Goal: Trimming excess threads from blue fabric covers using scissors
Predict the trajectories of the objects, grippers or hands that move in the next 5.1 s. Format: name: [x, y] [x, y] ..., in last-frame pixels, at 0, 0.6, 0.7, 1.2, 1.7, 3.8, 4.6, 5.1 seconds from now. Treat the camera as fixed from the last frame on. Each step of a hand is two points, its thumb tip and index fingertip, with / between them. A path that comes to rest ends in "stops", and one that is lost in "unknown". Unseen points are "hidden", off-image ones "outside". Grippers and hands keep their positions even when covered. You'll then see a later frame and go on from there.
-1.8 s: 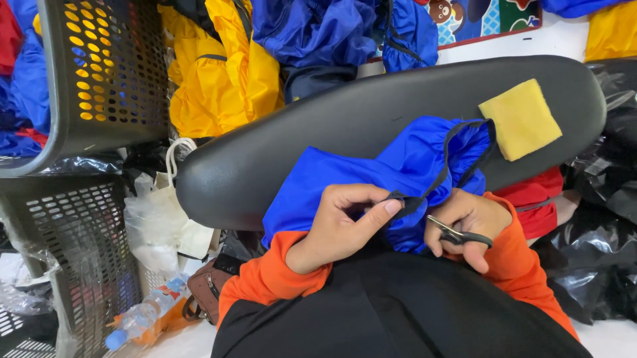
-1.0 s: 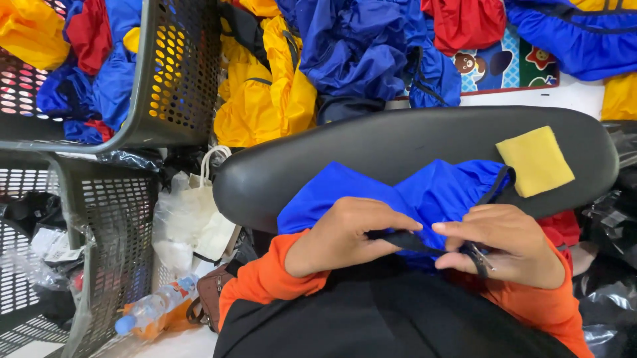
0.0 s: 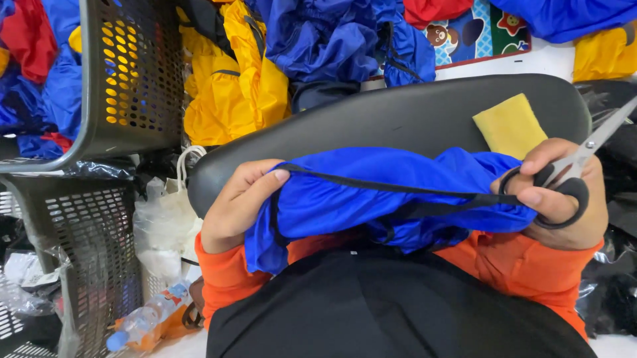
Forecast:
blue fabric cover with black trim: [383, 197] [392, 191] [404, 192] [400, 182] [404, 186] [473, 204] [428, 179] [443, 195]
black-handled scissors: [565, 174] [518, 164] [509, 171] [497, 181] [489, 190] hidden [451, 143] [612, 174]
left hand: [286, 172]/[301, 187] [345, 210]/[323, 179] [404, 242]/[396, 192] [412, 218]/[423, 210] [408, 210]/[406, 217] [317, 155]/[334, 165] [347, 171]/[342, 164] [334, 172]/[335, 178]
right hand: [520, 191]/[529, 171] [482, 188]/[484, 175] [473, 196]/[476, 181] [457, 204]/[464, 190] [444, 211]/[453, 194] unknown

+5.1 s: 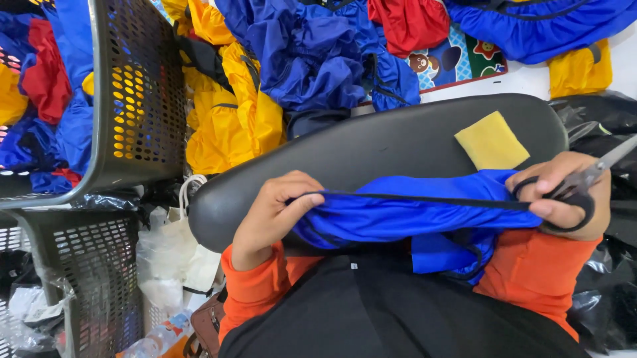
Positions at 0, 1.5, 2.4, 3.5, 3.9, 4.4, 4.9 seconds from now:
blue fabric cover with black trim: [423, 214] [401, 176] [407, 179] [409, 178] [409, 177] [405, 173] [400, 171]
black-handled scissors: [575, 187] [407, 219] [457, 200] [483, 233] [481, 231] [476, 211] [431, 226]
left hand: [321, 197]/[323, 202] [313, 197]/[291, 130] [289, 157]/[259, 131] [405, 207]/[421, 218] [416, 230]/[419, 216] [410, 219]/[414, 216] [402, 220]/[408, 222]
right hand: [530, 205]/[538, 191] [406, 216]/[404, 195] [441, 211]/[451, 182] [440, 245]/[451, 222] [438, 247]/[448, 224] [430, 218]/[460, 185] [415, 244]/[441, 203]

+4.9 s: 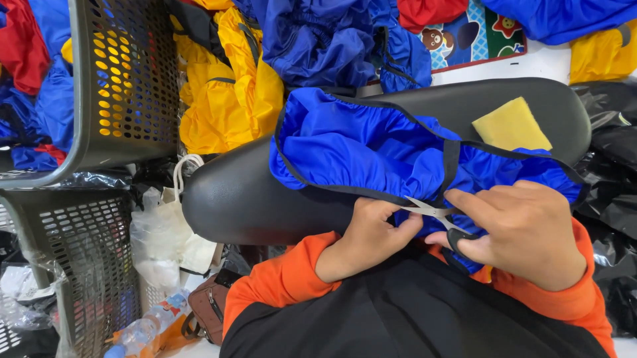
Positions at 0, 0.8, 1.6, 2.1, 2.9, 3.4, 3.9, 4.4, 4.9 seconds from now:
black-handled scissors: [443, 219] [439, 212] [466, 213] [456, 210] [459, 227] [454, 226] [452, 222] stops
left hand: [412, 212]/[419, 214] [415, 209]/[423, 211] [425, 218]/[412, 214] [416, 213]/[410, 206] [416, 218]/[390, 208] [420, 218]/[410, 206] [422, 219]/[409, 209] [420, 217]/[409, 210] [419, 214]/[409, 209]
right hand: [424, 237]/[455, 195] [433, 215]/[453, 196] [428, 244]/[459, 202] [428, 238]/[454, 207] [439, 252]/[465, 226] [431, 247]/[461, 220] [431, 237]/[469, 222] [437, 231]/[469, 221] [441, 219]/[469, 216]

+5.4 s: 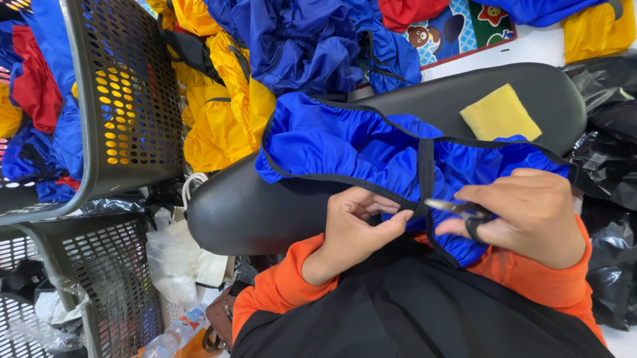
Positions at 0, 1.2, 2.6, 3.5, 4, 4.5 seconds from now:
blue fabric cover with black trim: [406, 161] [408, 157] [413, 153] [409, 153] [397, 158] [372, 148]
black-handled scissors: [463, 211] [439, 210] [460, 200] [444, 206] [470, 202] [417, 218]
left hand: [410, 215]/[398, 209] [389, 196]/[396, 203] [377, 182]/[386, 188] [392, 199]/[395, 197] [383, 207]/[383, 202] [343, 187]/[339, 163]
right hand: [434, 235]/[464, 201] [439, 206]/[466, 192] [428, 226]/[448, 188] [408, 212]/[415, 197] [427, 210]/[439, 192] [399, 249]/[400, 203]

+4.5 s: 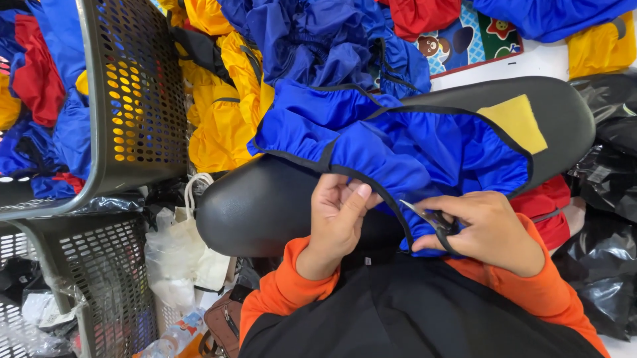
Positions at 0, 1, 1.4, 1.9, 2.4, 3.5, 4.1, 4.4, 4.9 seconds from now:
blue fabric cover with black trim: [393, 151] [408, 144] [411, 135] [408, 145] [388, 162] [411, 143] [399, 144] [389, 175] [378, 224]
black-handled scissors: [435, 223] [452, 193] [511, 161] [476, 230] [470, 216] [499, 197] [493, 230] [495, 273] [545, 314]
left hand: [365, 189]/[361, 165] [394, 199]/[374, 150] [431, 226]/[425, 207] [388, 193]/[379, 193] [348, 200]/[342, 198] [354, 176]/[349, 171] [448, 238]/[443, 205] [437, 261]/[435, 267] [428, 317]/[435, 328]
right hand: [416, 254]/[417, 207] [423, 199]/[433, 186] [473, 158]/[477, 161] [439, 243]/[445, 203] [458, 212]/[448, 192] [476, 205]/[471, 183] [461, 219]/[462, 208] [455, 264]/[461, 246] outside/[508, 275]

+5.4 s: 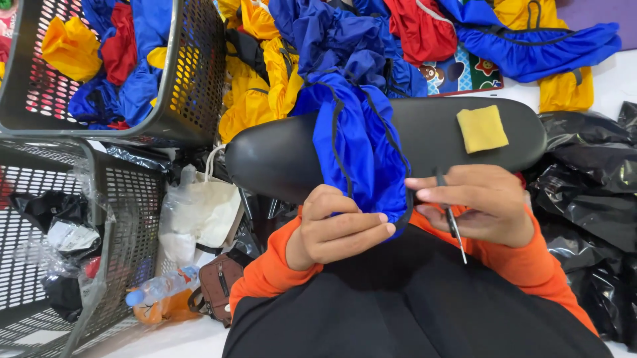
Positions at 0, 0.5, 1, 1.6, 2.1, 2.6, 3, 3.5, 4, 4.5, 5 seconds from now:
blue fabric cover with black trim: [358, 149] [359, 157] [369, 159] [359, 148] [348, 155] [417, 160] [426, 157] [404, 168] [403, 171] [409, 166] [400, 170]
black-handled scissors: [451, 219] [460, 220] [463, 242] [432, 232] [430, 199] [558, 201] [426, 206] [439, 197] [492, 208] [530, 216] [468, 180]
left hand: [382, 215]/[391, 225] [369, 222]/[376, 230] [364, 222]/[371, 232] [410, 224]/[401, 196] [359, 221]/[377, 217] [326, 171]/[337, 176] [385, 194]/[395, 174] [347, 182]/[363, 179] [332, 187]/[345, 187] [334, 194]/[336, 203] [366, 194]/[364, 192]
right hand: [419, 205]/[420, 193] [441, 203]/[443, 195] [443, 211]/[470, 226] [417, 217]/[422, 209] [400, 207]/[396, 187] [511, 180]/[508, 162] [414, 186]/[409, 190] [424, 187]/[423, 179] [473, 184]/[496, 180] [523, 186]/[541, 191] [441, 172]/[465, 155]

